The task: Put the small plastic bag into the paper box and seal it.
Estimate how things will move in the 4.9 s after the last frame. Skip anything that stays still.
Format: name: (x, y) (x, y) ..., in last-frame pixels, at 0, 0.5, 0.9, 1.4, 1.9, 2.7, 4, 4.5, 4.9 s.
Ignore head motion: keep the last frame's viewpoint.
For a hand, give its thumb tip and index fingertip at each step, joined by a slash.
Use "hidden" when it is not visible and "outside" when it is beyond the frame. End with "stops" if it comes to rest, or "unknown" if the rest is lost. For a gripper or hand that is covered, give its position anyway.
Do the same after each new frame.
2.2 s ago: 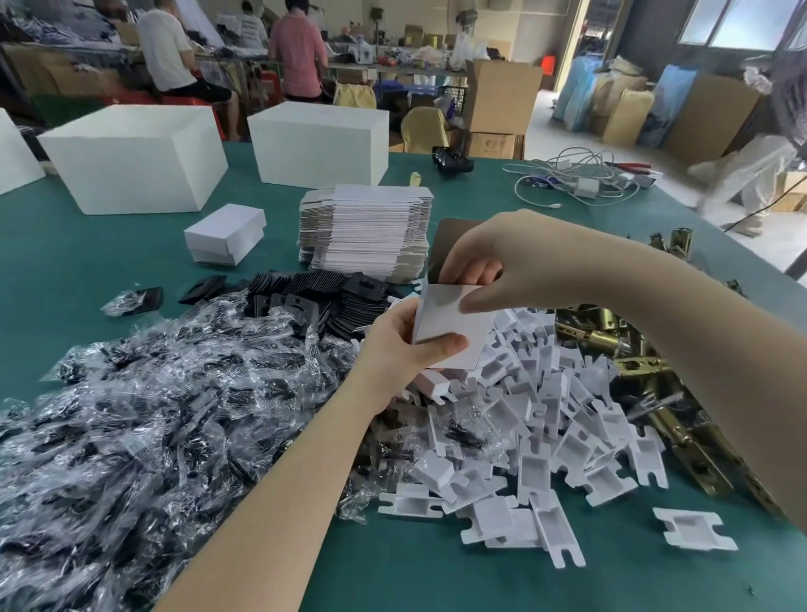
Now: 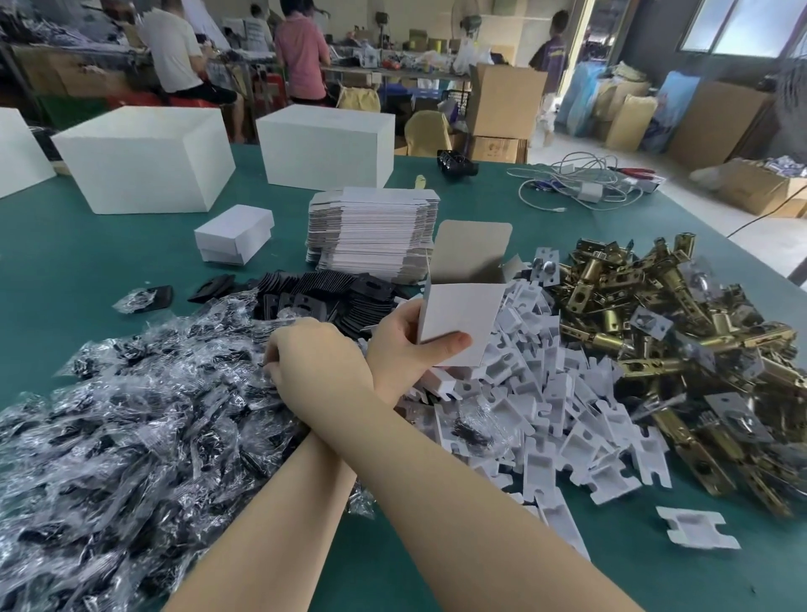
small white paper box: (460, 315) (461, 315) (462, 315) (463, 315) (462, 316) (462, 314) (456, 315) (448, 313) (440, 312)
small plastic bag of screws: hidden (311, 300) (349, 234) (468, 248) (467, 261) hidden hidden hidden hidden
right hand: (282, 360)/(276, 357) (324, 288)/(315, 298) (349, 240)/(345, 236) (482, 257)/(479, 234) (481, 252)/(466, 244) (522, 238)/(521, 212) (486, 257)/(465, 228) (468, 288)/(446, 273) (449, 276)/(447, 276)

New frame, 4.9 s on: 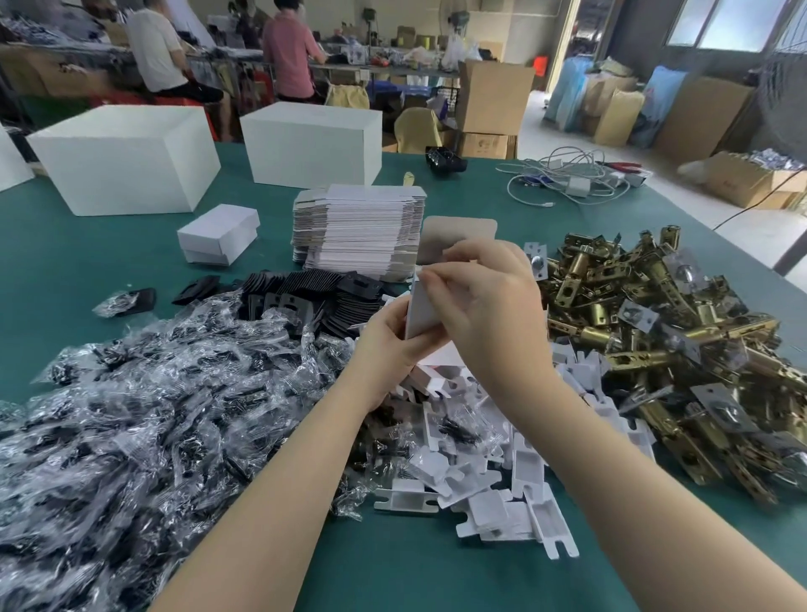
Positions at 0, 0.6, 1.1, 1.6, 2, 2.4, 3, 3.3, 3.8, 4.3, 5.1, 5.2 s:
small white paper box: (424, 309) (443, 312) (443, 313) (430, 309) (440, 318) (445, 320) (446, 317) (448, 317) (442, 316) (426, 257) (217, 109) (210, 152)
left hand: (457, 328)/(451, 310) (457, 326)/(448, 299) (453, 327)/(450, 303) (454, 319)/(447, 302) (452, 325)/(446, 303) (458, 331)/(452, 303) (457, 331)/(452, 301) (457, 332)/(454, 303) (457, 331)/(451, 301) (440, 295)/(416, 257) (245, 130)/(219, 136) (222, 158)/(207, 167)
right hand: (431, 273)/(430, 272) (439, 258)/(433, 209) (446, 262)/(431, 252) (446, 307)/(434, 269) (439, 297)/(434, 267) (439, 296)/(441, 269) (445, 279)/(441, 257) (449, 281)/(443, 258) (454, 300)/(441, 261) (513, 333)/(534, 284) (454, 402)/(450, 366) (455, 405)/(452, 364)

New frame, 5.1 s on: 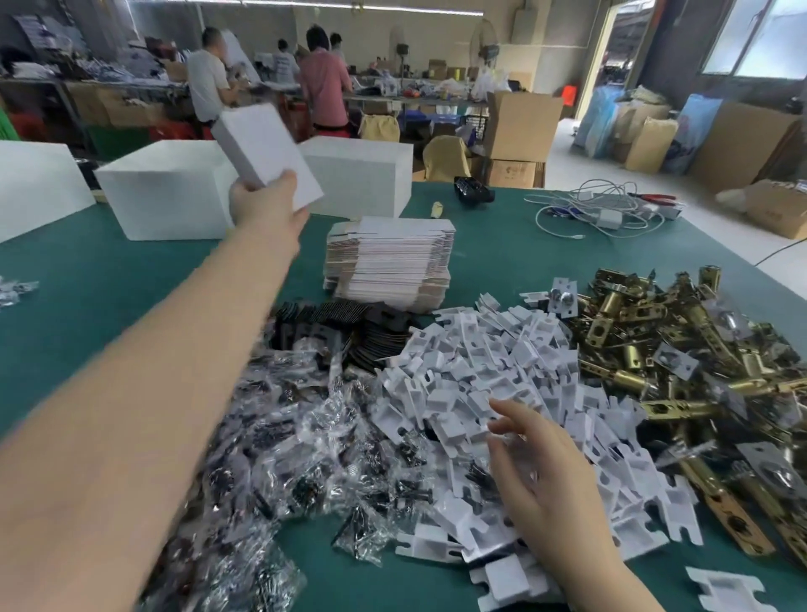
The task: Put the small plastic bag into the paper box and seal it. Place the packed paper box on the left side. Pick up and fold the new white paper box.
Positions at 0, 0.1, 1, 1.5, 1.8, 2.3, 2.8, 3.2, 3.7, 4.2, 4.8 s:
small white paper box: (266, 154) (256, 190) (261, 242) (253, 247) stops
white folding paper box: hidden hidden hidden (428, 227) (426, 229) (412, 129) (493, 344) (471, 336) (475, 327) (478, 337) (478, 330)
left hand: (289, 172)/(265, 176) (266, 196)/(251, 202) (234, 227)/(211, 227) (424, 231)/(415, 204) (418, 247)/(401, 236) (373, 155)/(379, 147) (463, 331)/(446, 317) (444, 349)/(439, 304) (445, 332)/(458, 307) (450, 331)/(462, 311) (459, 320)/(473, 307)
right hand: (482, 446)/(479, 410) (483, 448)/(481, 407) (484, 437)/(477, 422) (463, 344)/(461, 342) (465, 345)/(460, 342) (485, 321)/(467, 328) (549, 387)/(548, 333) (506, 378)/(507, 335) (510, 381)/(515, 330) (510, 393)/(500, 345) (500, 383)/(491, 345)

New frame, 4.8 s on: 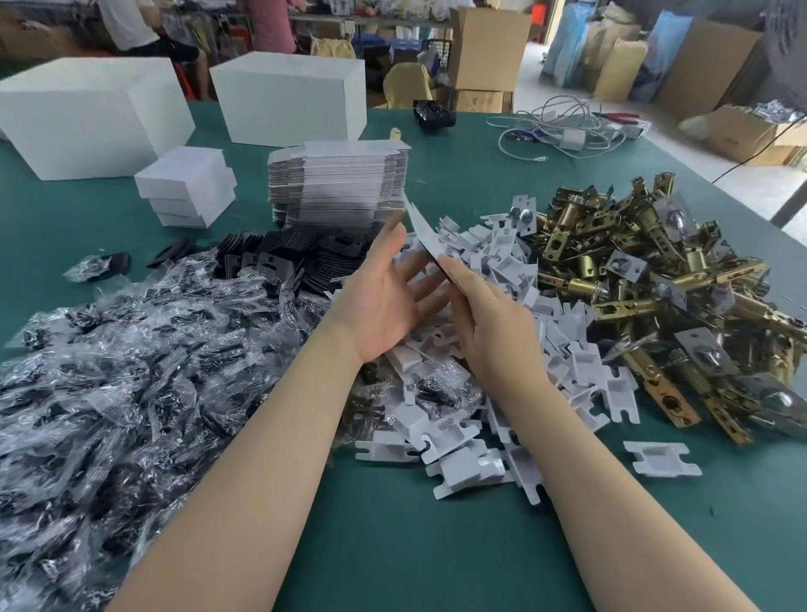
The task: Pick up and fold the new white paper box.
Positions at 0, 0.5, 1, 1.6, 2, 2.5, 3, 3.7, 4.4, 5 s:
white folding paper box: (429, 240) (425, 251) (429, 231) (425, 240) (452, 230) (458, 237) (460, 239) (437, 253) (427, 232) (460, 237)
left hand: (408, 229)/(424, 218) (425, 245)/(427, 242) (426, 269)/(416, 239) (422, 271)/(430, 236) (450, 266)/(446, 213) (420, 281)/(415, 213) (435, 281)/(430, 204) (438, 243)/(445, 243) (426, 210)/(408, 213) (449, 242)/(455, 226)
right hand: (452, 290)/(443, 255) (460, 292)/(451, 271) (469, 278)/(541, 216) (472, 286)/(488, 247) (476, 284)/(491, 254) (483, 285)/(493, 248) (495, 283)/(517, 238) (498, 302)/(490, 251) (482, 278)/(447, 244) (503, 255)/(489, 277)

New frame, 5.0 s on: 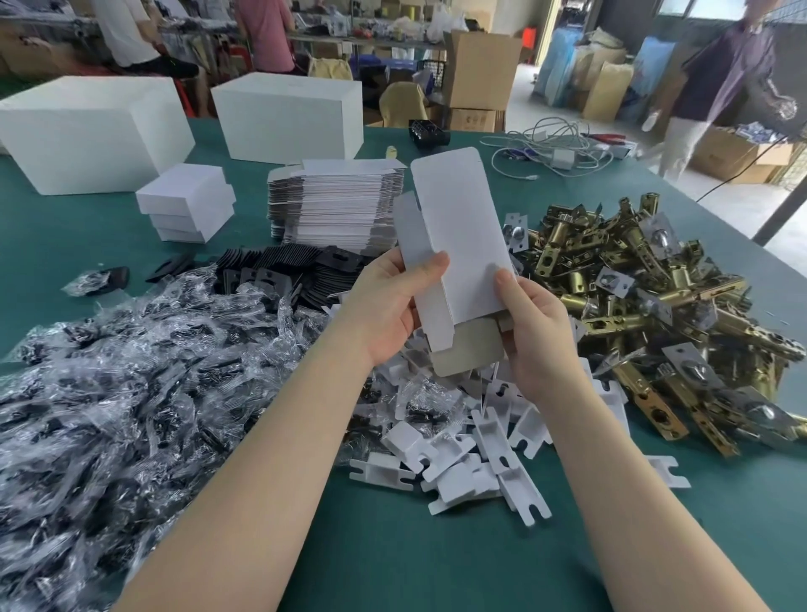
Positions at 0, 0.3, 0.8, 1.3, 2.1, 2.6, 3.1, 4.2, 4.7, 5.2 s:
white folding paper box: (454, 255) (458, 258) (466, 288) (453, 259) (435, 255) (441, 274) (468, 286) (437, 303) stops
left hand: (444, 260)/(450, 245) (450, 267)/(452, 249) (437, 248)/(454, 250) (429, 250)/(433, 240) (414, 246)/(421, 225) (429, 224)/(446, 226) (447, 283)/(464, 246) (425, 306)/(430, 286) (407, 276)/(430, 276) (425, 309)/(431, 283)
right hand: (496, 273)/(482, 293) (492, 275)/(477, 283) (494, 269)/(482, 282) (488, 272)/(474, 287) (472, 282)/(467, 247) (485, 283)/(475, 251) (506, 289)/(495, 266) (454, 315)/(462, 303) (444, 345)/(455, 271) (454, 335)/(451, 285)

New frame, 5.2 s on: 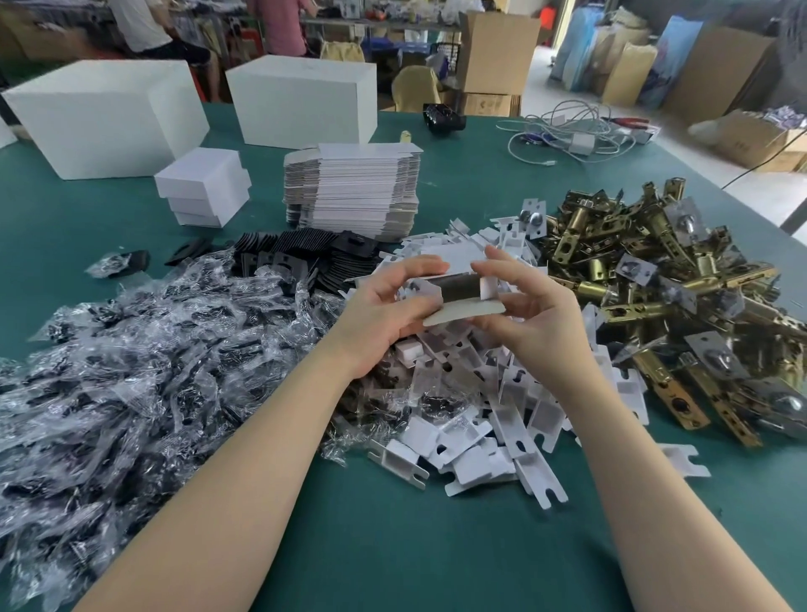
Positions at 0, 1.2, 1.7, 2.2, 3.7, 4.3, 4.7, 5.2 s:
white folding paper box: (456, 285) (455, 277) (456, 281) (461, 263) (447, 236) stops
left hand: (443, 293)/(449, 267) (446, 290)/(452, 281) (453, 280)/(453, 280) (449, 267)/(461, 275) (449, 295)/(438, 229) (456, 304)/(441, 224) (460, 307)/(445, 225) (451, 292)/(434, 230)
right hand: (472, 320)/(471, 270) (458, 314)/(457, 306) (477, 282)/(476, 267) (488, 269)/(482, 280) (479, 283)/(487, 245) (478, 281)/(490, 242) (484, 275)/(496, 243) (468, 283)/(485, 234)

